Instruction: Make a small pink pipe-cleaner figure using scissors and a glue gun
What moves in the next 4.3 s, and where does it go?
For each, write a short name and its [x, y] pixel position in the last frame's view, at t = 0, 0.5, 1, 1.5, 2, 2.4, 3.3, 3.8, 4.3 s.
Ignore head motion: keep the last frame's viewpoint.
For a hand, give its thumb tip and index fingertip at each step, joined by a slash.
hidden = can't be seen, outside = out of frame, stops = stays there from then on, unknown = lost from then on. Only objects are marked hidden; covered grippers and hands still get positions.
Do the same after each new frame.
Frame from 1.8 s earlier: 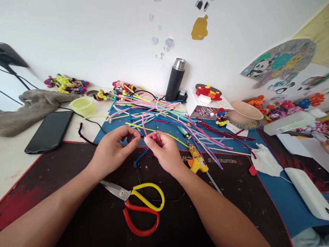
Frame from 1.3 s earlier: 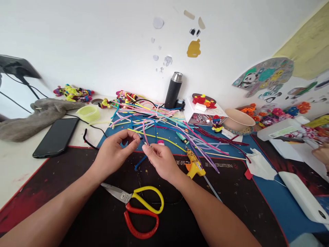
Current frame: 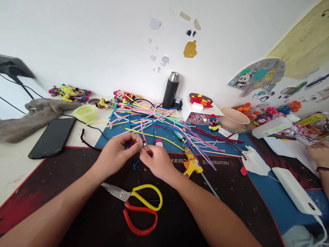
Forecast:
small pink pipe-cleaner figure: [147, 148] [153, 142] [154, 140] [152, 141] [154, 141] [155, 142] [153, 146] [153, 143] [149, 146]
right hand: [138, 151]/[148, 159] [146, 139]/[154, 152] [148, 138]/[150, 149] [144, 141]/[152, 151] [145, 142]/[149, 148] [146, 144]/[148, 149] [146, 147]/[147, 151] [144, 144]/[149, 150] [139, 146]/[150, 157]

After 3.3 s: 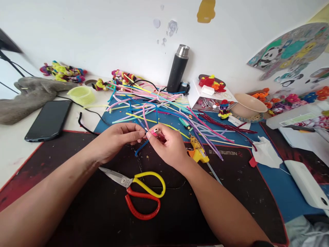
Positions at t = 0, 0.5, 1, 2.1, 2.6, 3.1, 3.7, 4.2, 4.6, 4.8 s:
small pink pipe-cleaner figure: [156, 133] [156, 129] [152, 133] [149, 136] [151, 132] [157, 127] stops
left hand: [150, 134]/[146, 138] [142, 123]/[137, 128] [144, 125]/[138, 130] [151, 130]/[143, 134] [150, 130]/[142, 134] [147, 126]/[140, 132] [149, 131]/[144, 136] [149, 129]/[145, 135] stops
right hand: [148, 134]/[149, 138] [145, 130]/[151, 137] [140, 133]/[153, 145] [139, 138]/[151, 147] [142, 133]/[154, 145] [148, 127]/[156, 136] [147, 128]/[152, 134] stops

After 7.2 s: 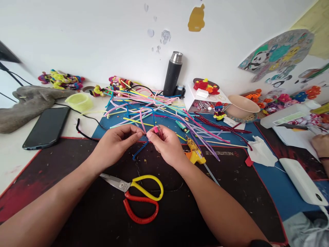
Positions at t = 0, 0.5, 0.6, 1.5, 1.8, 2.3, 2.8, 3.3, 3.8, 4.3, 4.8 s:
small pink pipe-cleaner figure: [156, 130] [157, 131] [157, 130] [158, 130] [158, 130] [150, 137] [142, 138] [137, 141] [139, 142] [150, 138] [149, 130]
left hand: [145, 133]/[143, 137] [145, 135]/[144, 139] [147, 140]/[146, 143] [151, 151]/[151, 153] [140, 127]/[140, 129] [139, 131]/[138, 123] [130, 124]/[135, 121] [114, 112]/[141, 116] [113, 114]/[142, 115] stops
right hand: [143, 132]/[149, 136] [143, 133]/[150, 137] [144, 132]/[150, 137] [147, 130]/[151, 137] [147, 129]/[152, 137] [139, 137]/[145, 143] [131, 139]/[136, 145] [125, 141]/[129, 146] [127, 143]/[131, 146] [138, 137]/[138, 140] [140, 130]/[140, 131]

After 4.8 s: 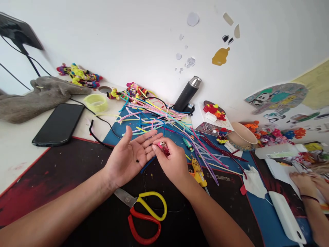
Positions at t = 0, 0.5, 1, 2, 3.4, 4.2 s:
small pink pipe-cleaner figure: [163, 147] [161, 146] [153, 151] [153, 150] [152, 150] [150, 154]
left hand: [130, 125]/[157, 130] [132, 125]/[156, 130] [132, 126]/[156, 130] [134, 127]/[157, 133] [133, 127]/[157, 134] [137, 127]/[158, 135]
right hand: [155, 146]/[154, 146] [154, 146]/[154, 148] [145, 151]/[145, 153] [144, 150]/[148, 157] [146, 151]/[142, 150] [144, 154]/[142, 153]

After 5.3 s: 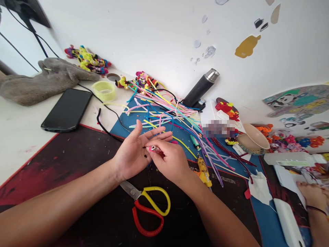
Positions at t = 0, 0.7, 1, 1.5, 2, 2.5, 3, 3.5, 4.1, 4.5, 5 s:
small pink pipe-cleaner figure: [155, 150] [155, 150] [155, 151] [158, 154] [154, 157] [156, 155] [158, 152] stops
tiny black craft piece: [145, 156] [145, 156] [145, 156] [144, 154] [144, 154] [146, 153] [147, 151] stops
right hand: [150, 150]/[144, 147] [151, 151]/[143, 147] [150, 151]/[144, 147] [152, 152]/[146, 151] [150, 156]/[141, 153] [150, 154]/[146, 155] [151, 152]/[149, 151] [151, 152]/[149, 152] [150, 151]/[147, 150] [153, 150]/[150, 150] [152, 151]/[147, 148]

